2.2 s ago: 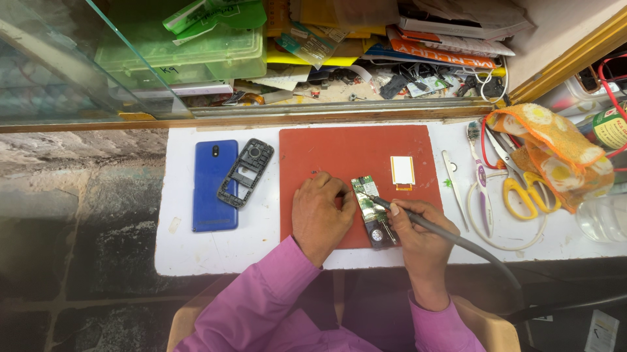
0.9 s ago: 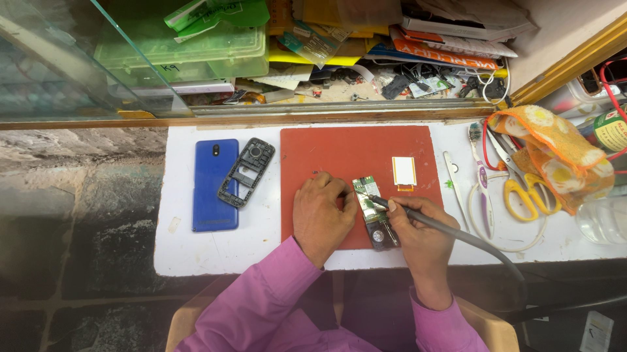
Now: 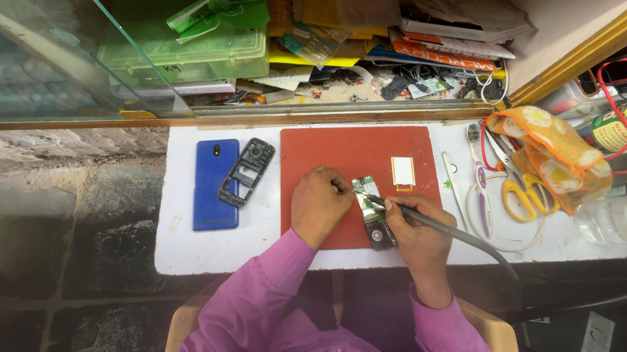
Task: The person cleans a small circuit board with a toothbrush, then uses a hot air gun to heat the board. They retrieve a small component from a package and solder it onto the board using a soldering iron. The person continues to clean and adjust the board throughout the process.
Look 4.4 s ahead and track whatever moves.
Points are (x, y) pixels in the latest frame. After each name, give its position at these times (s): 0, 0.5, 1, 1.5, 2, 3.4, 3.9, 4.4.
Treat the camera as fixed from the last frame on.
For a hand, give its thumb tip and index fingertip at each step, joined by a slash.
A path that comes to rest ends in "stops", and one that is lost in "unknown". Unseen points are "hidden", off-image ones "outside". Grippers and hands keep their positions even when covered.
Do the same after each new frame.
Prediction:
soldering iron: (414, 215) (414, 215) (415, 215) (415, 215) (415, 214) (415, 214) (421, 213) (439, 225)
right hand: (389, 203)/(390, 197) (389, 203)/(391, 198) (390, 203)/(391, 198) (389, 202)/(390, 197) (389, 202)/(390, 198) (390, 202)/(390, 196) (399, 201)/(401, 197) (431, 215)/(430, 207)

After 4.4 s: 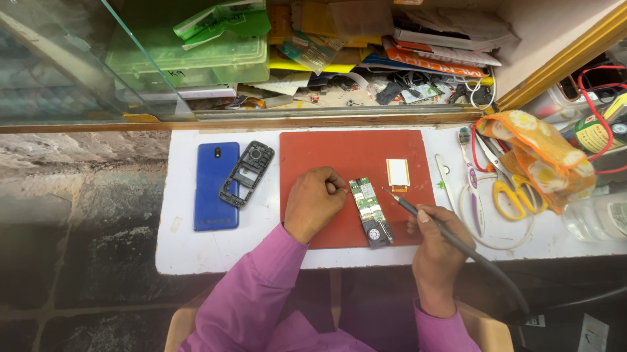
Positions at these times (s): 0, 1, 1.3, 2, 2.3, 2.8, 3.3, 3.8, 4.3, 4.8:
soldering iron: (431, 222) (400, 205) (401, 209) (399, 212) (398, 211) (434, 216) (416, 214) (418, 207) stops
small green phone circuit board: (370, 212) (370, 197) (374, 198) (371, 198) stops
left hand: (340, 191)/(340, 190) (352, 178)/(366, 167) (354, 177)/(367, 162) (353, 176)/(360, 159) stops
right hand: (423, 212)/(423, 205) (355, 214)/(385, 201) (356, 209)/(388, 199) (355, 211)/(385, 204) (355, 210)/(384, 202) (428, 214)/(426, 193) (395, 204)/(400, 191) (399, 198)/(400, 189) (391, 199)/(395, 189) (391, 199)/(393, 189)

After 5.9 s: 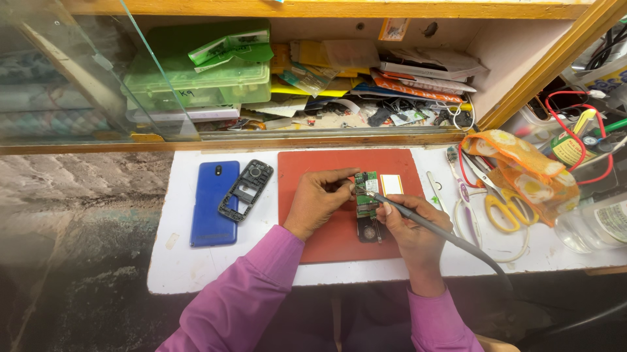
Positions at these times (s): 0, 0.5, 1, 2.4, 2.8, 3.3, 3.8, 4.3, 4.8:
soldering iron: (409, 214) (409, 214) (413, 215) (409, 216) (410, 216) (409, 216) (409, 216) (414, 217) (423, 216)
right hand: (387, 205)/(389, 197) (386, 205)/(389, 196) (390, 205)/(393, 196) (387, 207)/(389, 197) (386, 207)/(389, 197) (385, 207)/(388, 196) (386, 207)/(388, 196) (392, 207)/(395, 197) (421, 206)/(417, 200)

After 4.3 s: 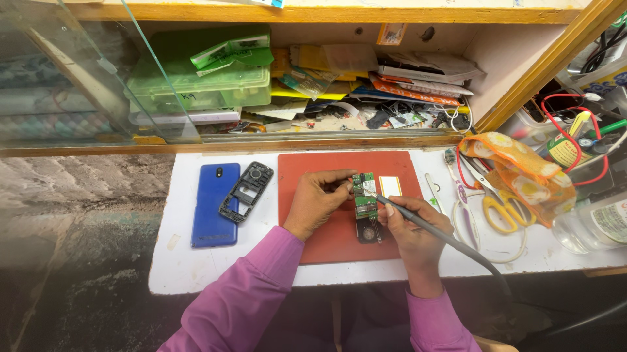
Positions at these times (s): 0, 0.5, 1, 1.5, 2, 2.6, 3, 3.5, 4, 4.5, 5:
soldering iron: (411, 217) (421, 216) (563, 312) outside outside outside outside outside stops
white and purple toothbrush: (461, 194) (461, 194) (461, 194) (461, 194) (461, 194) (461, 194) (461, 194) (461, 194) (461, 194) (461, 194) (459, 206)
left hand: (349, 186)/(355, 174) (345, 181)/(353, 174) (333, 190)/(344, 181) (329, 189)/(343, 180) (338, 186)/(351, 178) (311, 189)/(325, 182) (315, 193)/(329, 185) (344, 190)/(358, 178) (339, 188)/(354, 177) (337, 189)/(351, 179) (335, 186)/(347, 177)
right hand: (390, 207)/(393, 197) (418, 206)/(414, 200) (595, 337)/(593, 337) unknown

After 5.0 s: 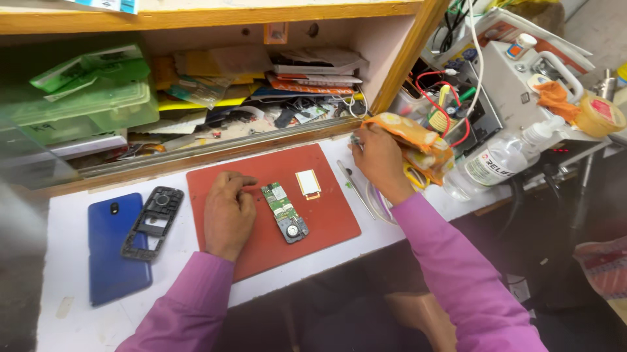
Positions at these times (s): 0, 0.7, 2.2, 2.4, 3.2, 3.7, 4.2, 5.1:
white and purple toothbrush: (368, 186) (434, 91) (416, 330) (385, 328) (318, 245) (309, 231) (304, 236) (311, 236)
left hand: (241, 193)/(252, 181) (242, 194)/(253, 183) (312, 225)/(272, 207) (326, 233)/(291, 210) (295, 247)/(279, 215) stops
right hand: (353, 147)/(357, 136) (450, 57)/(472, 40) (458, 265)/(452, 282) (379, 316)/(380, 326) (334, 275)/(327, 251) (324, 257)/(312, 236) (320, 257)/(307, 234) (329, 261)/(319, 241)

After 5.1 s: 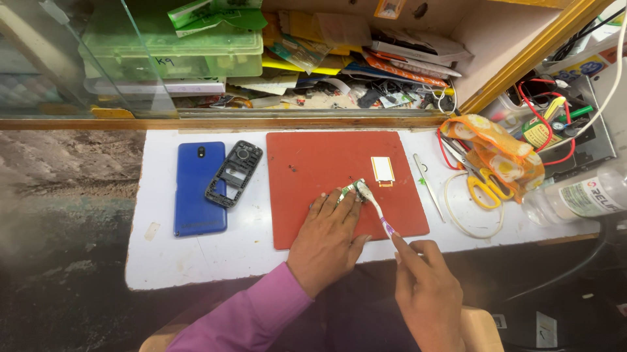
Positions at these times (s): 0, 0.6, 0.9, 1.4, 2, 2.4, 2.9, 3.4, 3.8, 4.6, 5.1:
white and purple toothbrush: (388, 228) (422, 206) (391, 226) (385, 223) (456, 171) (450, 175) (455, 168) (460, 166) stops
tiny wired component: hidden hidden hidden hidden hidden hidden (272, 150) (332, 199) (387, 244) (382, 240) (377, 216)
left hand: (366, 238)/(355, 199) (315, 191)/(314, 180) (351, 231)/(348, 204) (356, 236)/(354, 206) (298, 182)/(295, 169) (288, 163)/(283, 163) (285, 147)/(278, 148) (352, 214)/(353, 218) (379, 242)/(382, 252) (371, 240)/(382, 249) (366, 223)/(380, 224)
right hand: (400, 257)/(394, 235) (426, 230)/(427, 211) (404, 252)/(398, 231) (399, 253)/(392, 231) (453, 183)/(455, 171) (445, 184)/(452, 172) (461, 181)/(469, 170) (467, 185)/(473, 178) (390, 264)/(397, 248) (387, 245)/(391, 238) (384, 217)/(381, 215)

